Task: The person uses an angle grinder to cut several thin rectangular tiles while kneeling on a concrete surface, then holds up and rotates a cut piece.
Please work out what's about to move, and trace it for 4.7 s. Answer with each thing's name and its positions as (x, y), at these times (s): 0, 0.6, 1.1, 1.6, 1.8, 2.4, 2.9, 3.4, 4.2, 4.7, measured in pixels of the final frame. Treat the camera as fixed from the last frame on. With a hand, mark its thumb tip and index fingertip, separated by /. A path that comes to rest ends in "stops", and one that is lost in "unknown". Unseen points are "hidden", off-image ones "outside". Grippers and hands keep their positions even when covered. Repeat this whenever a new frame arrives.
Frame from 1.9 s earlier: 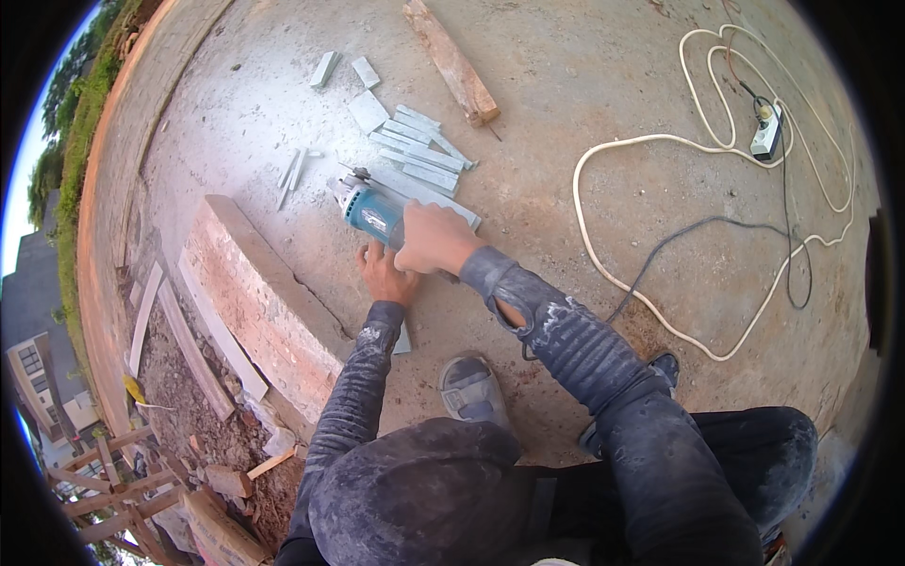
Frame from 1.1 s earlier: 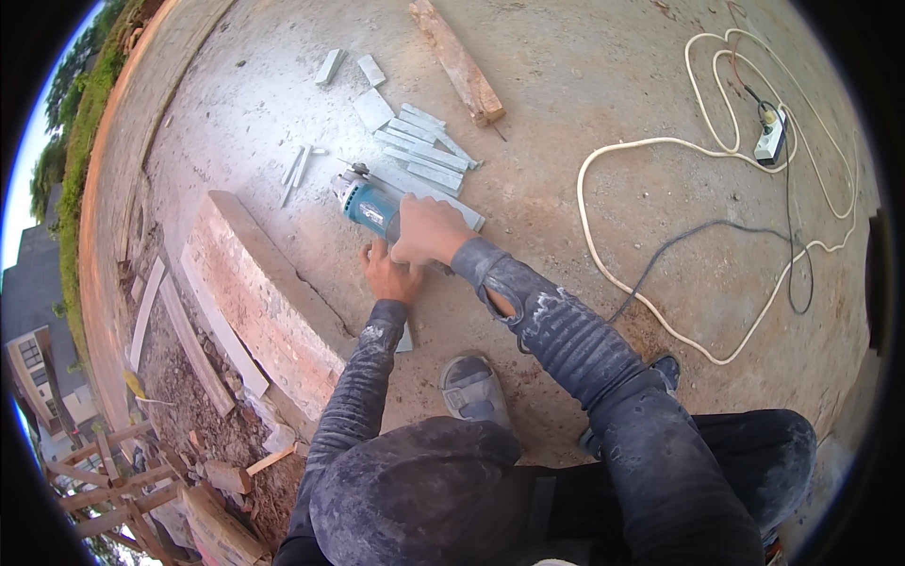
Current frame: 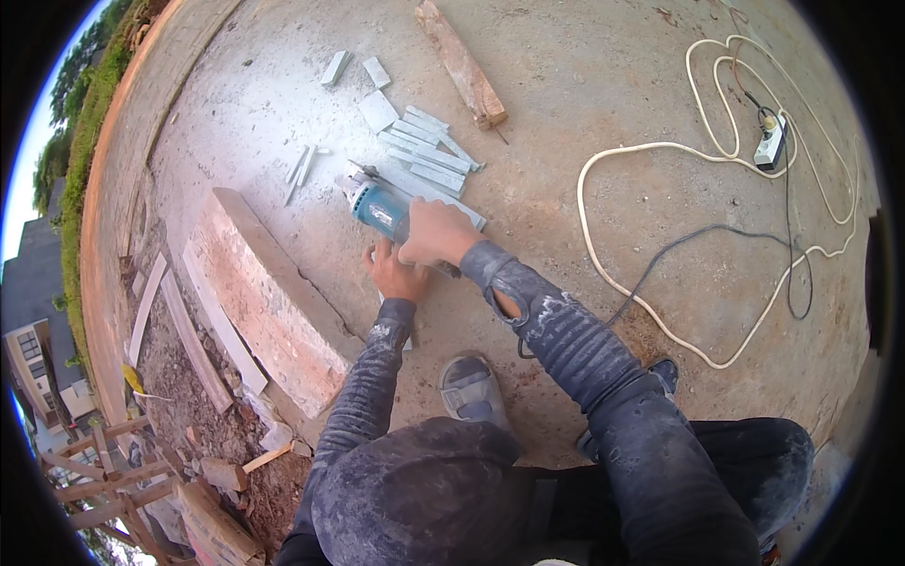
teal angle grinder: (385, 212) (389, 214) (391, 214) (393, 216) (395, 216) (400, 218) (404, 223) (408, 226) (466, 200) (467, 213)
left hand: (427, 254)/(411, 241) (424, 253)/(411, 235) (422, 252)/(410, 237) (423, 251)/(408, 235) (425, 250)/(409, 232) (430, 248)/(405, 229) (424, 248)/(407, 232) (420, 251)/(407, 235) (406, 211)/(394, 211) (401, 213)/(380, 214)
right hand: (416, 250)/(427, 220) (422, 252)/(433, 220) (425, 253)/(436, 225) (429, 257)/(438, 225) (431, 258)/(440, 226) (437, 260)/(445, 230) (437, 267)/(448, 233) (441, 268)/(451, 234) (490, 254)/(497, 220) (491, 266)/(501, 230)

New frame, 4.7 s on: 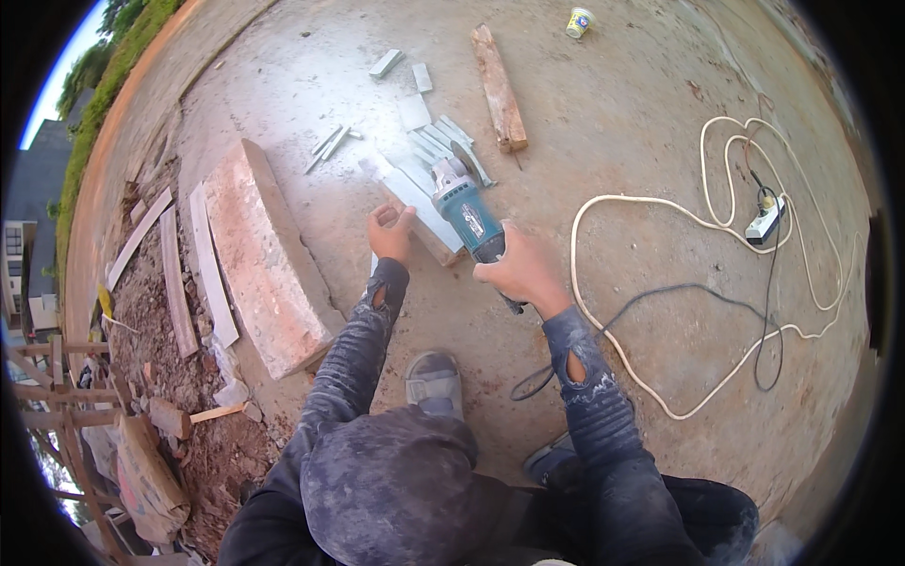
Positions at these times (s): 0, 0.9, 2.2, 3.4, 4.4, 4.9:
teal angle grinder: (471, 218) (419, 227) (420, 228) (424, 229) (427, 232) (433, 235)
left hand: (409, 208)/(390, 205) (397, 213)/(387, 193) stops
right hand: (482, 269)/(498, 241) (440, 270)/(453, 244) (443, 270)/(455, 246) (447, 270)/(461, 246) (451, 276)/(466, 249) (454, 279)/(469, 252)

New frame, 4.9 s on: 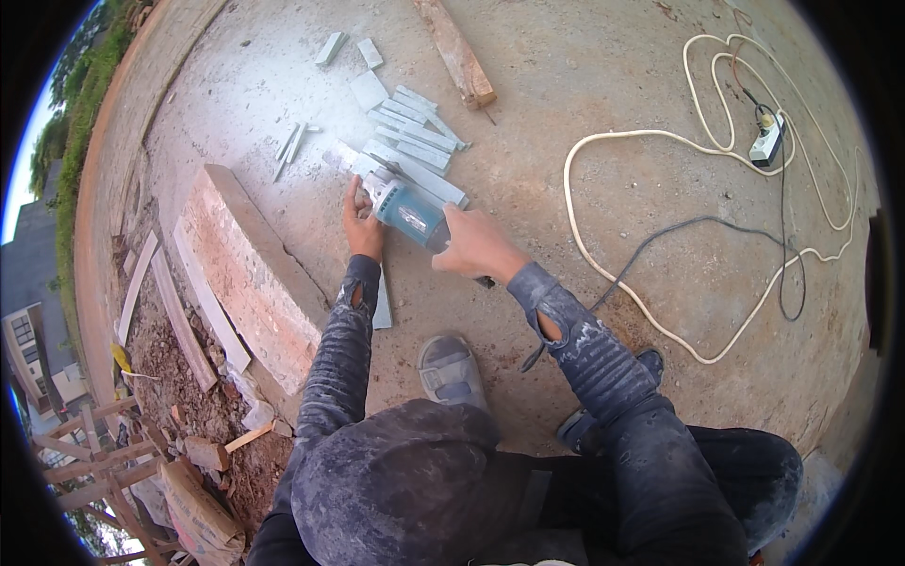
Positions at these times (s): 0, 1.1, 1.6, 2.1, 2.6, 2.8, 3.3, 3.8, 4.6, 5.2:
teal angle grinder: (413, 215) (419, 220) (423, 224) (428, 227) (434, 230) (437, 232) (442, 235) (446, 239) (460, 248) (510, 208)
left hand: (383, 201)/(358, 176) (378, 203)/(357, 177) (376, 201)/(354, 174) (379, 199)/(353, 173) (380, 198)/(355, 175) (382, 197)/(355, 175) (383, 195)/(355, 176) (382, 192)/(354, 175) (382, 193)/(355, 175) (394, 193)/(387, 156)
right hand: (444, 257)/(455, 224) (451, 261)/(461, 227) (455, 265)/(467, 232) (461, 268)/(471, 235) (467, 272)/(477, 241) (469, 273)/(479, 241) (474, 276)/(482, 243) (477, 282)/(486, 247) (487, 291)/(491, 251) (528, 264)/(532, 221)

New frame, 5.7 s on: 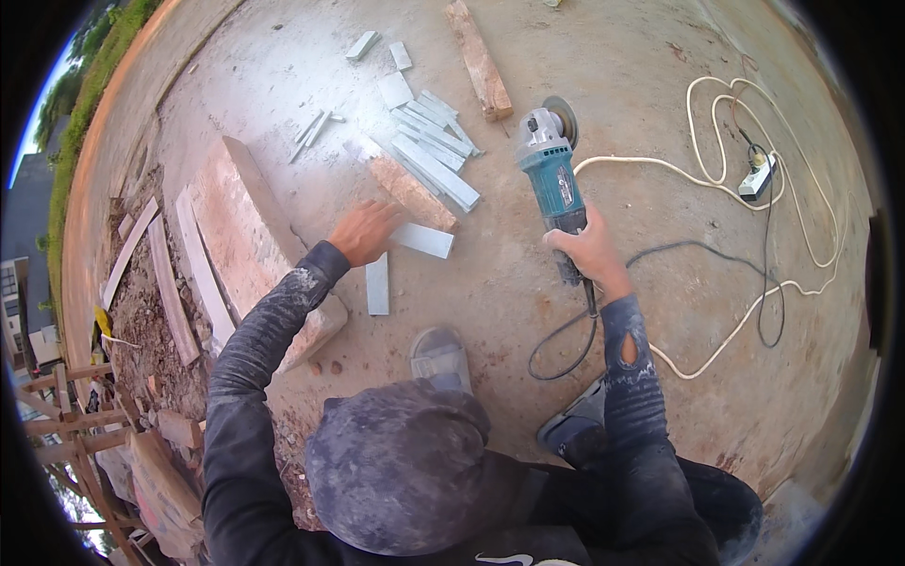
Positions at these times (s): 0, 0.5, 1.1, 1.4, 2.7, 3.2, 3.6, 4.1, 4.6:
teal angle grinder: (553, 181) (562, 178) (583, 177) (535, 172) (433, 171) (371, 165) stops
pale gray rectangular tile: (406, 235) (384, 276) stops
narrow pale gray tile strip: hidden (415, 161) (406, 151) (397, 186) (409, 178) hidden hidden hidden hidden
left hand: (396, 244)/(403, 220) (422, 175)/(429, 157) (413, 162)/(392, 159) (406, 181)/(384, 188) (413, 195)/(395, 175) (400, 204)/(402, 202) (388, 202)/(389, 197) (400, 202)/(395, 195) (397, 199)/(396, 195)
right hand: (552, 237)/(560, 208) (556, 229)/(566, 211) (569, 231)/(581, 213) (532, 229)/(543, 205) (444, 222)/(462, 193) (386, 209)/(405, 178) (377, 203)/(396, 175) stops

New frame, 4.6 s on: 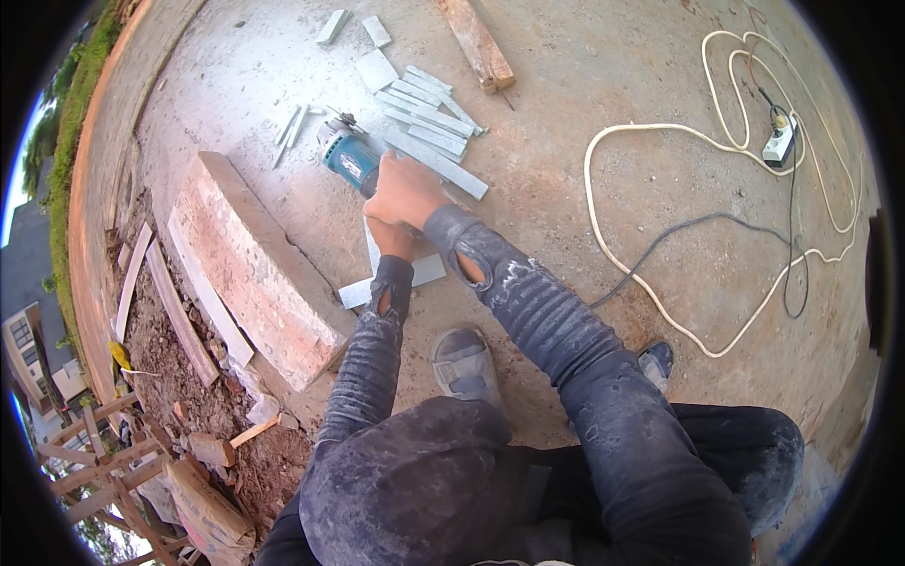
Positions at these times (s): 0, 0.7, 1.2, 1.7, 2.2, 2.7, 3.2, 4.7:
teal angle grinder: (355, 161) (356, 163) (353, 161) (389, 151) (559, 116) (582, 125) (567, 129) (558, 138)
narrow pale gray tile strip: hidden hidden hidden hidden (409, 173) (306, 257) (275, 290) (281, 333)
long pale gray tile strip: (438, 163) (438, 163) (438, 163) (438, 163) (438, 163) (438, 163) (438, 163) (411, 192)
left hand: (397, 193)/(395, 187) (398, 193)/(397, 189) (401, 192)/(397, 188) (404, 189)/(396, 180) (414, 155)/(369, 148) (310, 246)/(281, 237) (285, 275)/(262, 268) (387, 159)/(380, 174)
right hand: (377, 204)/(396, 170) (378, 204)/(395, 173) (376, 205)/(395, 172) (411, 205)/(433, 171) (558, 175)/(576, 158) (574, 182)/(587, 162) (563, 185)/(575, 165) (558, 206)/(570, 181)

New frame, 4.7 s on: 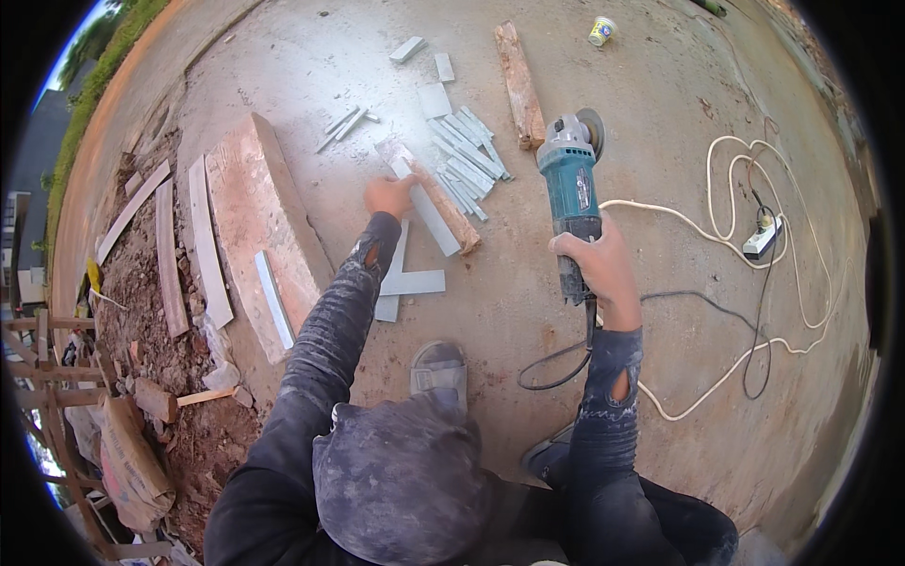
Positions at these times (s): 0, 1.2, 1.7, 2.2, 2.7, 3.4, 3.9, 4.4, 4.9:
teal angle grinder: (571, 190) (425, 156) (400, 161) (398, 163) (394, 164) (394, 161) (392, 163) (392, 166) (438, 158)
left hand: (415, 176)/(404, 188) (413, 197)/(408, 186) (398, 203)/(402, 201) (409, 201)/(414, 205) (396, 202)/(406, 201) (390, 202)/(401, 197) (397, 201)/(406, 198) (392, 205)/(405, 203) (406, 190)/(406, 190)
right hand: (560, 242)/(572, 227) (425, 204)/(452, 184) (404, 203)/(427, 183) (404, 207)/(424, 186) (402, 206)/(422, 186) (401, 204)/(421, 184) (394, 206)/(421, 185) (400, 209)/(419, 190) (440, 208)/(465, 191)

